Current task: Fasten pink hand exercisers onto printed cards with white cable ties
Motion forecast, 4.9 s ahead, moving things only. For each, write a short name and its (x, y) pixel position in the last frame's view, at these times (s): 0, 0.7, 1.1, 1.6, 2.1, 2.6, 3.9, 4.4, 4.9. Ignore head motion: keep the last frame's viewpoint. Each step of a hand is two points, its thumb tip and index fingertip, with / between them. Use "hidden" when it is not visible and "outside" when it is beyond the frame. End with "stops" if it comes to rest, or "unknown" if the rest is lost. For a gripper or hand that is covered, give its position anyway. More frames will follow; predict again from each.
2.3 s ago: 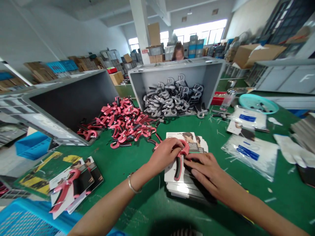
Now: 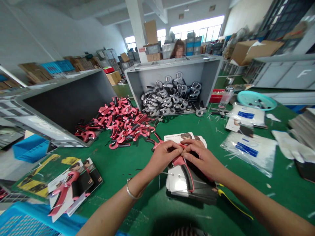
pink hand exerciser: (183, 164) (182, 160) (181, 158) (183, 148) (182, 148) (181, 145) (185, 148) stops
printed card: (190, 172) (188, 170) (184, 165) (187, 156) (187, 153) stops
white cable tie: (183, 153) (184, 163) hidden hidden hidden hidden hidden hidden hidden
white cable tie: (167, 173) hidden hidden hidden (172, 161) (175, 157) (187, 159) (186, 159) (184, 159)
left hand: (182, 149)/(183, 152) (197, 188)/(178, 163) (182, 178)/(177, 160) (182, 161)/(180, 149) (169, 159)/(171, 157) (174, 160)/(175, 156) (184, 160)/(185, 158) (185, 161)/(186, 160) (182, 160)/(182, 163)
right hand: (185, 153)/(183, 155) (196, 160)/(189, 157) (186, 179)/(182, 176) (188, 158)/(187, 158) (187, 160)/(187, 163) (178, 157)/(178, 161) (189, 159)/(190, 161) (189, 161)/(188, 160) (187, 160)/(187, 161)

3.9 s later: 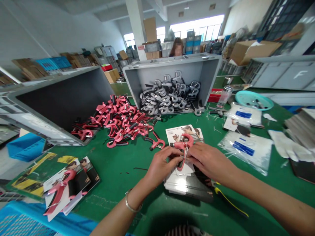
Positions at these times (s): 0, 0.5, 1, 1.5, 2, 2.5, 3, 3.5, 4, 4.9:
pink hand exerciser: (183, 146) (183, 146) (183, 146) (183, 145) (176, 150) (176, 153) (185, 152) (184, 152) (185, 152) (157, 135)
printed card: (186, 150) (186, 150) (185, 150) (185, 150) (178, 154) (178, 160) (187, 156) (187, 156) (188, 156) (157, 132)
yellow-handled cutting pliers: (223, 194) (223, 194) (223, 194) (223, 194) (223, 194) (226, 185) (212, 161) (208, 159) (204, 156) (185, 161)
white cable tie: (184, 157) (184, 158) (181, 157) (182, 160) (166, 159) (165, 169) (178, 169) (178, 168) (179, 169) (170, 157)
left hand: (182, 158)/(183, 156) (182, 160)/(184, 159) (180, 158)/(180, 162) (183, 163)/(182, 159) (163, 158)/(163, 156) (172, 157)/(173, 151) (180, 156)/(181, 146) (180, 156)/(179, 146) (181, 156)/(180, 148) (160, 146)/(153, 144)
right hand: (187, 157)/(187, 160) (187, 160)/(185, 159) (184, 159)/(185, 159) (183, 160)/(184, 160) (216, 157)/(212, 158) (232, 187)/(226, 188) (218, 166)/(208, 146) (214, 164)/(205, 144) (213, 161)/(208, 153) (186, 168)/(184, 157)

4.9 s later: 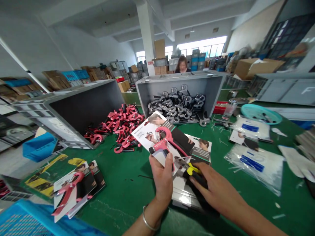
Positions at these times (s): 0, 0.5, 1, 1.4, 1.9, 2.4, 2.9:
pink hand exerciser: (165, 143) (111, 152) (69, 182) stops
printed card: (165, 141) (112, 153) (76, 180) stops
yellow-handled cutting pliers: (192, 170) (220, 170) (241, 170) (239, 174) stops
printed card: (198, 152) (198, 152) (198, 152) (197, 162) (198, 156) stops
white cable tie: (238, 205) (238, 205) (238, 205) (237, 193) (250, 194) (252, 179) (201, 164)
left hand: (168, 154)/(162, 151) (111, 157)/(104, 153) unknown

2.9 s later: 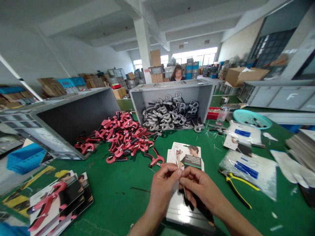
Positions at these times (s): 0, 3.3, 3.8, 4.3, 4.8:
printed card: (188, 164) (161, 179) stops
white cable tie: (183, 180) (152, 169) (151, 171) (154, 172) (161, 173)
right hand: (180, 176)/(182, 182) (160, 168)/(159, 170) (159, 168)/(158, 170) (163, 169)/(157, 173) (161, 166)/(162, 169)

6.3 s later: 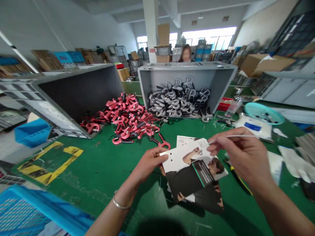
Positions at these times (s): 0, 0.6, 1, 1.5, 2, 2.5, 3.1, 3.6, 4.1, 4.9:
printed card: (193, 169) (186, 166) (181, 157) (187, 158) (186, 161) (184, 165) (184, 169) stops
white cable tie: (229, 136) (185, 145) (187, 138) (178, 134) (172, 141) (168, 146) (165, 148) (167, 154) stops
left hand: (170, 156)/(172, 155) (170, 150)/(173, 149) (165, 142)/(169, 142) (167, 134)/(171, 141) (163, 158)/(165, 161) (170, 156)/(171, 149) (159, 147)/(163, 149) (157, 150)/(165, 154) (168, 159)/(165, 156) (169, 170)/(166, 164)
right hand: (219, 138)/(220, 139) (178, 144)/(176, 144) (185, 137)/(185, 136) (173, 139)/(173, 140) (171, 142)/(172, 144) (170, 146)/(167, 147) (169, 156)/(169, 157) (171, 152)/(169, 152) (170, 150)/(166, 148) (168, 152)/(167, 152)

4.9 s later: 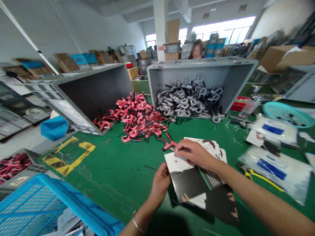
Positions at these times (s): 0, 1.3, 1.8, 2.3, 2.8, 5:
pink hand exerciser: (169, 143) (169, 143) (169, 143) (171, 144) (155, 132) (210, 171)
printed card: (193, 175) (192, 177) (195, 176) (200, 174) (204, 175) (213, 182)
white cable tie: (175, 154) (174, 158) (174, 156) (180, 177) (180, 177) hidden
left hand: (177, 172)/(174, 166) (178, 168)/(169, 154) (176, 160)/(177, 160) (164, 152)/(170, 146) (158, 137)/(158, 134) (199, 163)/(199, 160)
right hand: (176, 153)/(176, 154) (177, 164)/(175, 163) (189, 150)/(187, 152) (205, 160)/(200, 161) (213, 158)/(211, 157) (217, 227)/(203, 199)

